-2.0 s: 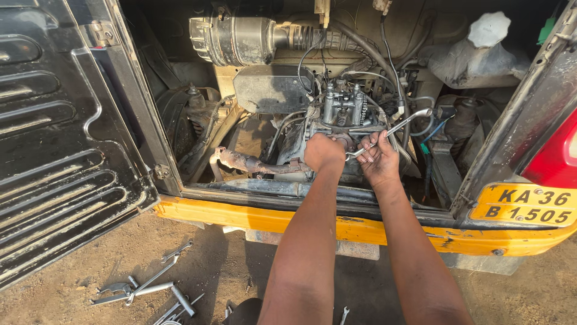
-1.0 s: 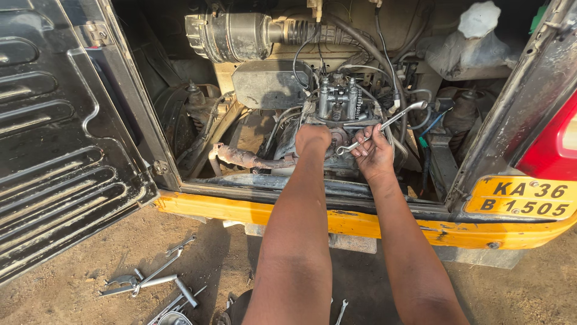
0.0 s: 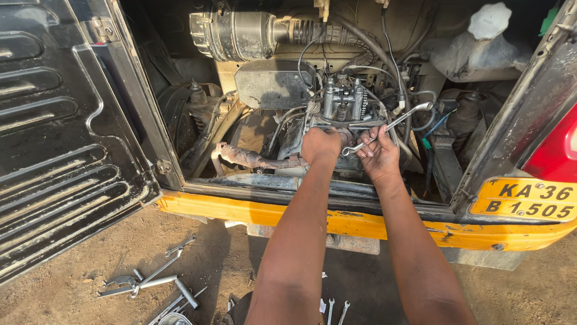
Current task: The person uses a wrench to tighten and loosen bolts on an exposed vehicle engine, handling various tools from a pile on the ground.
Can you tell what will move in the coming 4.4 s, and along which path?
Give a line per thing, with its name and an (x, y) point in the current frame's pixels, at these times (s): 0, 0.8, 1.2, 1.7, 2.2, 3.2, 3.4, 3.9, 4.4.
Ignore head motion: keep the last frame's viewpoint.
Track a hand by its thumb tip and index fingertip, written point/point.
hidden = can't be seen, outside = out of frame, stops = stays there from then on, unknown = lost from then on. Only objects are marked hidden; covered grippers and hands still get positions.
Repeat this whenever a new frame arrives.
left hand: (331, 130)/(323, 138) (343, 133)/(337, 136) (331, 129)/(324, 131) (334, 132)/(320, 134) (332, 126)/(323, 131) (338, 128)/(327, 130) (336, 126)/(327, 130) (332, 130)/(326, 135) (335, 132)/(325, 136)

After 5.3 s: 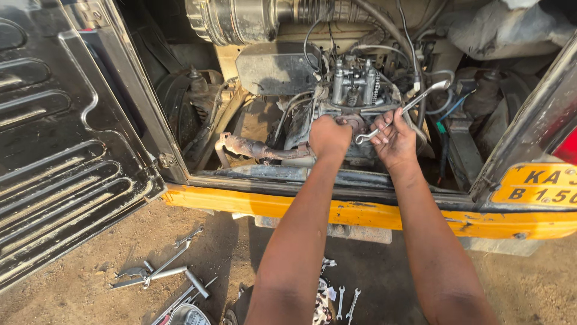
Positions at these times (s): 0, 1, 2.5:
silver double-ended ring spanner: (402, 111) (385, 92) (383, 93)
right hand: (403, 107)/(390, 122) (379, 93)/(389, 102) (380, 94)/(390, 103)

